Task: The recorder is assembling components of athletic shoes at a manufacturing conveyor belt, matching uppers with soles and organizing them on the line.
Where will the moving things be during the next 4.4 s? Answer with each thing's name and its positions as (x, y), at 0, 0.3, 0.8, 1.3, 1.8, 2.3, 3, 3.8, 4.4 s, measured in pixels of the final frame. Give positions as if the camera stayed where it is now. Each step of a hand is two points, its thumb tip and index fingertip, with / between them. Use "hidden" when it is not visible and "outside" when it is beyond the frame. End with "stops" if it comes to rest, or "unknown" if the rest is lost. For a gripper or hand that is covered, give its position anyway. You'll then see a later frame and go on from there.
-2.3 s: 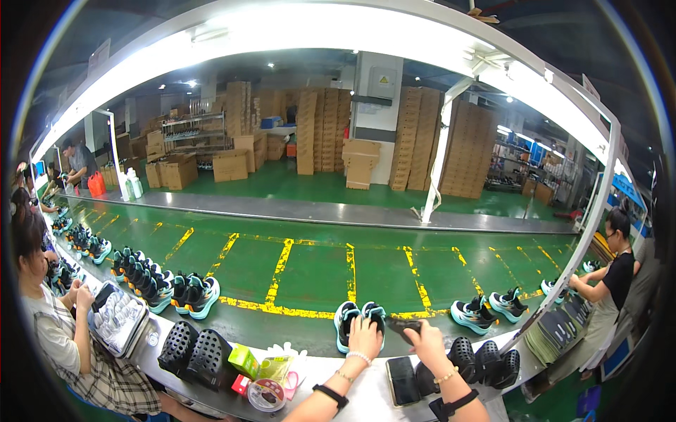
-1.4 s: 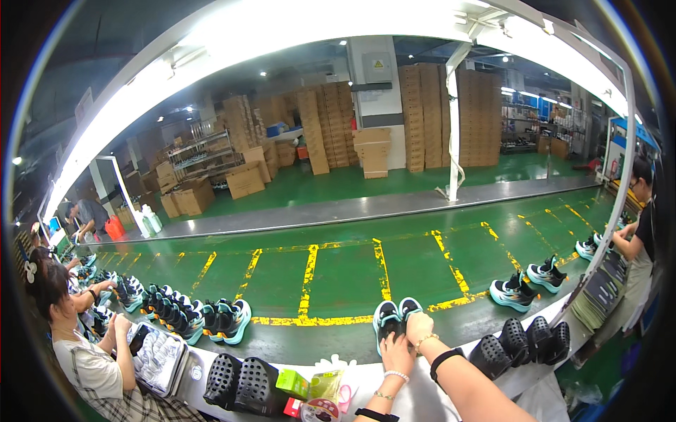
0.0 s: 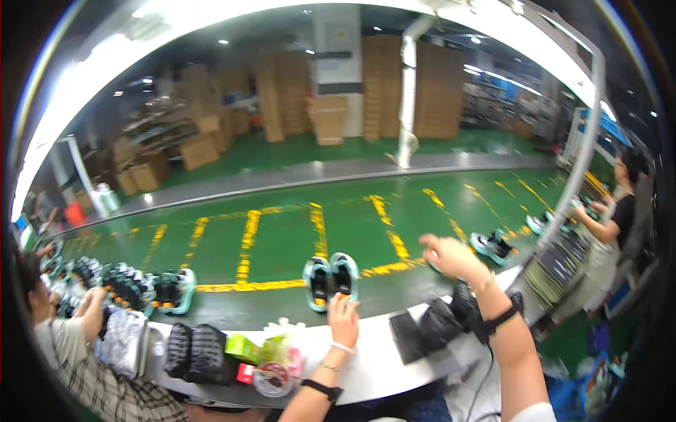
black and turquoise sneaker: (451, 260) (451, 260) (447, 263) (466, 259) (413, 260) (379, 289) (389, 281) stops
black and turquoise sneaker: (492, 247) (492, 247) (492, 247) (476, 243) (426, 248) (413, 276) stops
black perforated shoe insert: hidden hidden hidden hidden hidden (514, 299) (522, 297) (393, 275) hidden
left hand: (355, 311)/(356, 303) (361, 325)/(360, 316) (363, 325)/(359, 319) (367, 324)/(358, 317) (379, 320)/(369, 307) (380, 319)/(373, 297) (383, 299)/(381, 288) (392, 268)/(386, 272) (388, 273)/(376, 269)
right hand: (423, 263)/(421, 251) (488, 225)/(480, 217) (464, 259)/(467, 255) (479, 262)/(479, 252) (422, 252)/(424, 255) (437, 273)/(438, 262) (501, 292)/(514, 299) (386, 284)/(397, 286) (386, 290)/(395, 289)

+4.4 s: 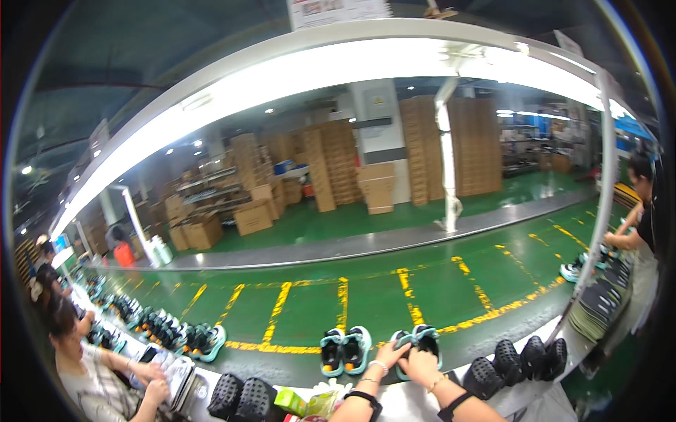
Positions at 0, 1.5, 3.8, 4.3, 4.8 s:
black and turquoise sneaker: (402, 352) (389, 352) stops
black and turquoise sneaker: (427, 344) (428, 353) (405, 344) stops
left hand: (407, 345)/(398, 341) (430, 363)/(419, 357) unknown
right hand: (400, 360)/(411, 359) (543, 339)/(554, 327) outside outside outside

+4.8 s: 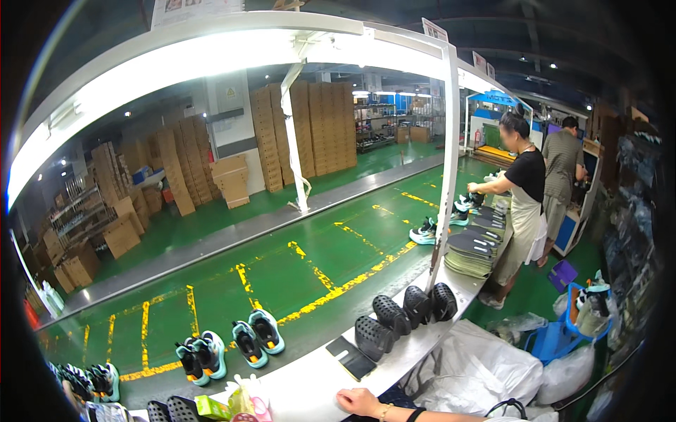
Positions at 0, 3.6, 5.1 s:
right hand: (338, 398)/(337, 396) (364, 383)/(365, 383) (373, 378)/(372, 377)

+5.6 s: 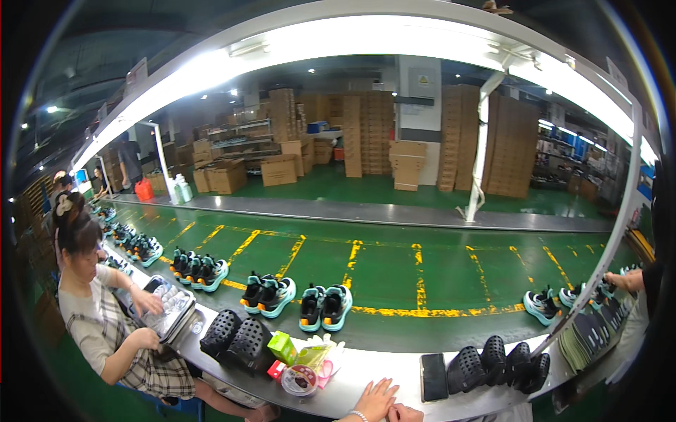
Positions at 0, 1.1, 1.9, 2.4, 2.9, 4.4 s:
left hand: (390, 400)/(394, 389) (400, 401)/(402, 389) (401, 400)/(406, 387) (408, 401)/(412, 389) (410, 400)/(413, 387) (418, 399)/(422, 386)
right hand: (391, 409)/(393, 408) (397, 409)/(400, 410) (403, 409)/(406, 409) (406, 409)/(410, 409) (411, 409)/(416, 409) (425, 408)/(427, 407)

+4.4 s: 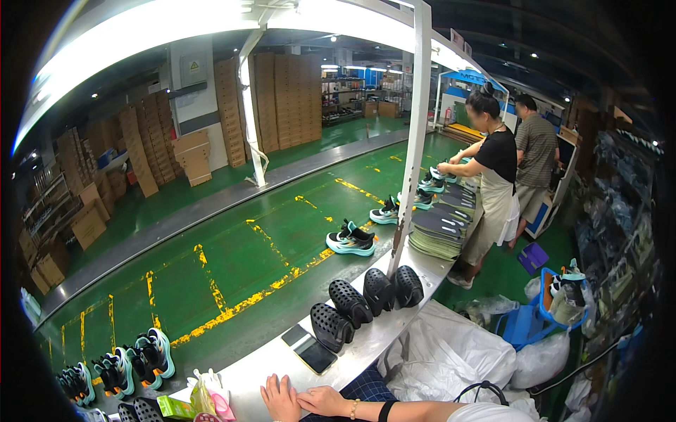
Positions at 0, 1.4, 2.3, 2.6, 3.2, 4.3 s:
black and turquoise sneaker: (351, 239) (351, 239) (351, 239) (351, 239) (351, 239) (378, 232)
left hand: (292, 392)/(284, 379) (304, 381)/(296, 370) unknown
right hand: (299, 401)/(301, 399) (322, 384)/(317, 388) (323, 386)/(319, 389) (324, 384)/(320, 387) (360, 219)/(359, 220) (385, 229)/(387, 220)

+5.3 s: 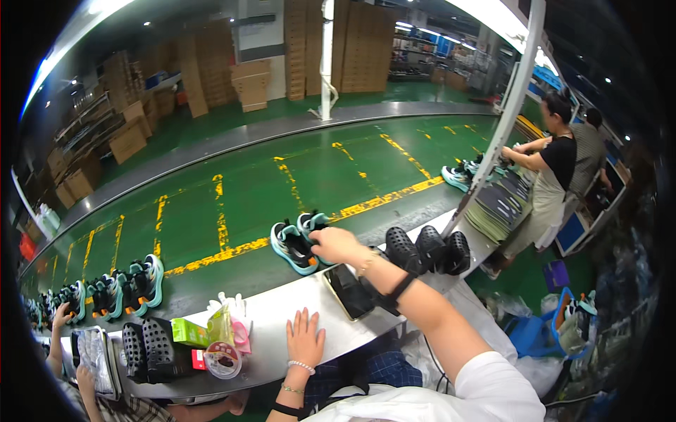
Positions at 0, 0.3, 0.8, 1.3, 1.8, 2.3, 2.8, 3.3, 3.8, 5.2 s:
black and turquoise sneaker: (293, 248) (305, 243) (304, 239) (301, 239) (295, 242) (293, 240) (284, 241) (276, 241) (297, 235) (276, 237)
black and turquoise sneaker: (316, 231) (325, 231) (325, 231) (325, 231) (325, 231) (325, 231) (315, 238) (303, 236) (327, 235) (301, 229)
black perforated shoe insert: (456, 252) (467, 245) (444, 198) (303, 229) hidden hidden hidden hidden hidden hidden
black perforated shoe insert: hidden hidden hidden (472, 245) (472, 245) (472, 245) (478, 237) (462, 240) (488, 225) hidden
left hand: (325, 334)/(318, 317) (325, 297)/(315, 277) (311, 252)/(300, 238) (299, 219)/(292, 225) (295, 221)/(292, 228) (283, 230)/(279, 239) (282, 241)/(267, 223) (277, 245)/(270, 225) (304, 237)/(294, 223) (303, 263)/(299, 258)
right hand: (314, 249)/(316, 242) (447, 235)/(459, 242) (444, 205)/(455, 218) (301, 231)/(322, 232) (300, 235)/(305, 239) (281, 240)/(292, 243) (494, 235)/(501, 232) (469, 250)/(487, 243) (496, 237)/(506, 233) (297, 235)/(298, 238)

